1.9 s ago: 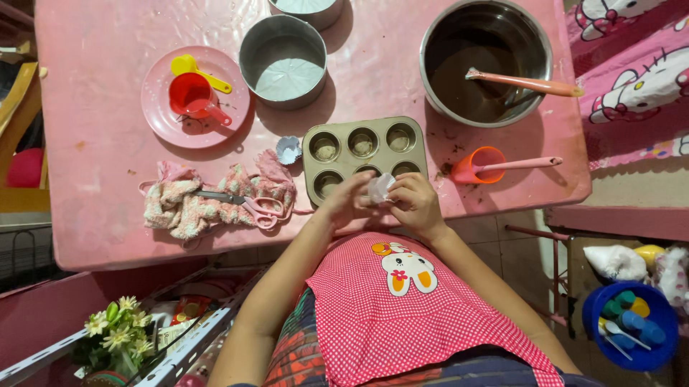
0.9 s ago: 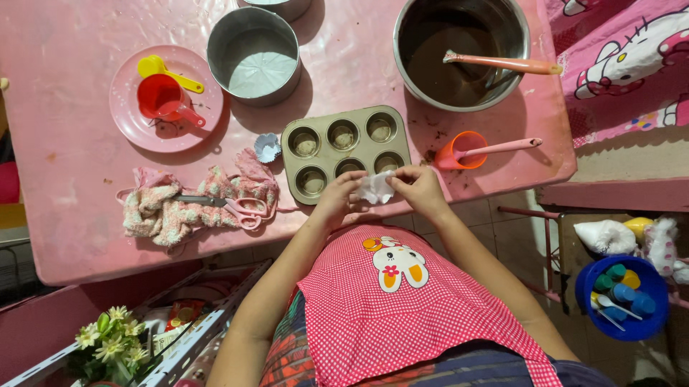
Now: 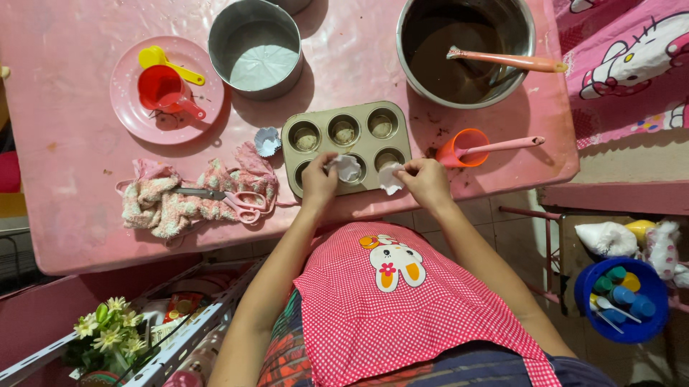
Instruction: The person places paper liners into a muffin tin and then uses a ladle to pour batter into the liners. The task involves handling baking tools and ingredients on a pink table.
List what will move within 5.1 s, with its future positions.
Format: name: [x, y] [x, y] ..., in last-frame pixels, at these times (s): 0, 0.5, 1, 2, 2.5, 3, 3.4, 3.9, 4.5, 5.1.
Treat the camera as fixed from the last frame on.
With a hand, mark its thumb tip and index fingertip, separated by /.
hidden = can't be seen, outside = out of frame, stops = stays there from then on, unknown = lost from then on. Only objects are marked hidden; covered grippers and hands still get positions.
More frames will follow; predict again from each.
white paper cupcake liner: [391, 178] [379, 180] [340, 185] [327, 195] [329, 197] stops
left hand: [335, 167]/[338, 154] [372, 159]/[371, 152] [337, 167]/[347, 161] [323, 179]/[328, 176] [325, 181]/[330, 177] stops
right hand: [398, 173]/[399, 169] [389, 176]/[385, 163] [400, 166]/[399, 160] [398, 159]/[398, 154] [397, 161]/[397, 156] [397, 162]/[398, 155] [381, 175]/[388, 156] [372, 188]/[383, 164] [375, 188]/[384, 167] [379, 186]/[389, 165]

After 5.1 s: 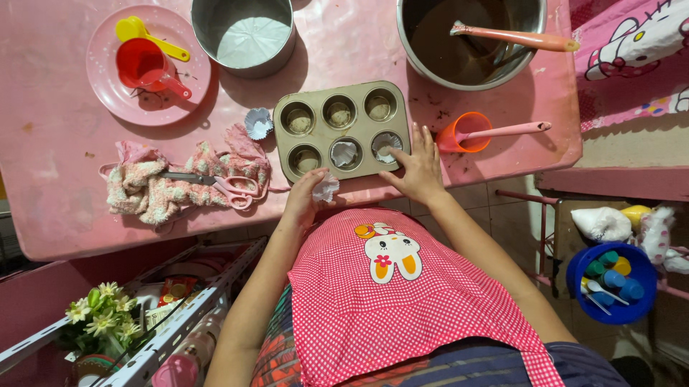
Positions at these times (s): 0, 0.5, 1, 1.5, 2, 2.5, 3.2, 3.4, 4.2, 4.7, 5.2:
white paper cupcake liner: [325, 188] [325, 189] [324, 189] [322, 184] [319, 146] [329, 143] [321, 149] [324, 151] [313, 166] stops
left hand: [321, 173]/[326, 169] [321, 173]/[326, 170] [320, 174]/[324, 170] [322, 171]/[324, 165] [336, 152]/[327, 140] [338, 151]/[331, 136] [333, 157]/[326, 143] [336, 158]/[330, 145] [332, 170]/[323, 159] stops
right hand: [379, 174]/[389, 152] [369, 177]/[379, 153] [378, 166]/[388, 143] [381, 167]/[384, 151] [402, 170]/[401, 165] [389, 172]/[388, 169] [351, 150]/[353, 145] [353, 151]/[353, 141] [355, 153]/[357, 147] [341, 189]/[344, 162] [339, 183]/[343, 159]

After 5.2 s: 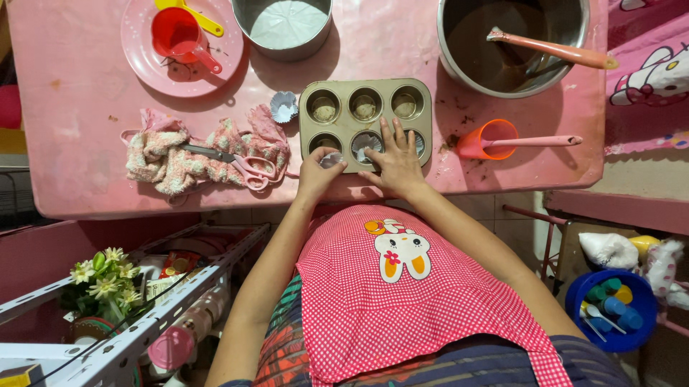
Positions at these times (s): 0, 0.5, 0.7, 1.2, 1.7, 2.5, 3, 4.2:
left hand: [347, 164]/[339, 152] [347, 164]/[339, 152] [347, 163]/[339, 152] [347, 163]/[339, 152] [346, 163]/[338, 151] [347, 163]/[338, 151] [346, 162]/[337, 150] [322, 148]/[321, 145]

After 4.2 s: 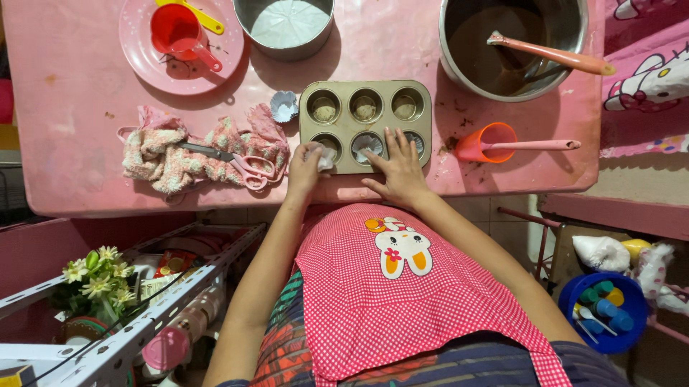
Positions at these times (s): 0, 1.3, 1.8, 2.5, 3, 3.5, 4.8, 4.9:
left hand: [323, 149]/[321, 145] [319, 152]/[317, 146] [323, 152]/[319, 146] [346, 175]/[328, 158] [344, 175]/[329, 155] [327, 162]/[312, 144] [295, 138]/[292, 124] [299, 134]/[294, 121]
right hand: [360, 184]/[363, 154] [373, 173]/[380, 153] [377, 174]/[382, 155] [380, 172]/[386, 154] [382, 173]/[388, 155] [387, 175]/[393, 157] stops

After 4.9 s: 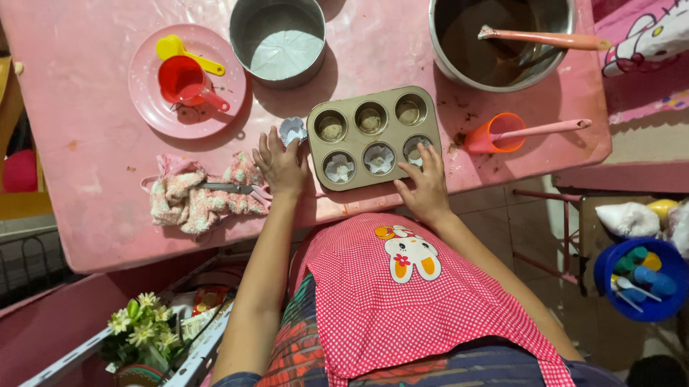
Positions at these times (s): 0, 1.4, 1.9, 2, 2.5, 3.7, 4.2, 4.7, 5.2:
stack of bluish-white paper liners: [293, 131] [311, 172] [323, 174] [319, 178] [332, 179] [372, 165] [374, 167] [378, 164] [397, 163]
left hand: [305, 152]/[298, 141] [301, 163]/[301, 155] [306, 160]/[319, 155] [302, 163]/[317, 158] [315, 169]/[328, 157] [333, 147]/[373, 146] [336, 148]/[369, 145] [341, 150]/[371, 144] [370, 149]/[393, 142]
right hand: [395, 181]/[399, 164] [378, 190]/[378, 166] [381, 199]/[377, 169] [382, 199]/[380, 176] [381, 177]/[381, 173] [381, 175]/[383, 172] [376, 186]/[378, 166] [381, 170]/[378, 166] [398, 175]/[392, 170]

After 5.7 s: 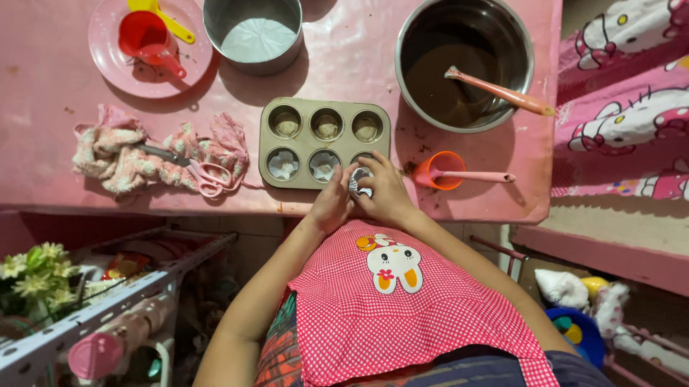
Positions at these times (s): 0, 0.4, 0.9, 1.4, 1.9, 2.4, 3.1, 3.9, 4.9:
stack of bluish-white paper liners: [360, 182] [349, 188] [324, 171] [313, 165] [312, 177] [306, 173] [303, 169] stops
white paper cupcake liner: hidden hidden hidden hidden hidden [359, 145] [365, 125] stops
left hand: [336, 164]/[361, 160] [351, 192]/[353, 173] [306, 154]/[328, 152] [296, 157]/[309, 148] [308, 172]/[316, 157] [299, 164]/[307, 156] [294, 161]/[302, 152] stops
right hand: [364, 196]/[359, 191] [356, 195]/[352, 191] [325, 186]/[320, 179] [314, 178]/[314, 175] [316, 186]/[318, 181] [360, 151]/[362, 147] [353, 143]/[362, 136] [344, 143]/[364, 131] [345, 141]/[363, 133]

